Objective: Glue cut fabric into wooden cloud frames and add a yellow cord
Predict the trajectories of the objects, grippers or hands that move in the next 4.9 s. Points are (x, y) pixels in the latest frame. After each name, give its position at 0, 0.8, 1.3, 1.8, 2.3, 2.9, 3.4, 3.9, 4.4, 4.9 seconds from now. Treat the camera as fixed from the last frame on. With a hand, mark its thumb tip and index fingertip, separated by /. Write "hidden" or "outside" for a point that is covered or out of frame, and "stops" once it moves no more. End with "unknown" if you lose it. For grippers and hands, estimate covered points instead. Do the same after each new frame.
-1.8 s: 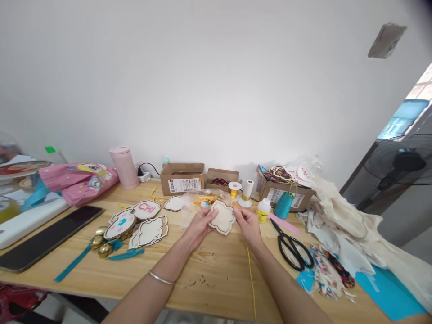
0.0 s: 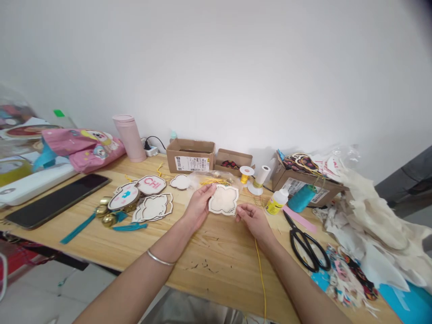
wooden cloud frame with cream fabric: (223, 200) (220, 199) (189, 203) (190, 204) (217, 205) (222, 214) (227, 209) stops
yellow cord: (260, 264) (258, 269) (258, 268) (264, 265) (262, 252) (261, 265) (262, 259) stops
left hand: (218, 186)/(219, 185) (210, 180)/(213, 183) (200, 181)/(197, 188) (202, 181)/(199, 188) (215, 183)/(218, 190) (227, 192)/(227, 198) (221, 185)/(228, 190) (218, 186)/(219, 188) (214, 187)/(215, 186) (215, 186)/(216, 186)
right hand: (236, 207)/(236, 213) (229, 222)/(226, 217) (231, 215)/(227, 220) (243, 215)/(239, 224) (250, 200)/(248, 195) (235, 210)/(232, 212) (241, 205)/(237, 207) stops

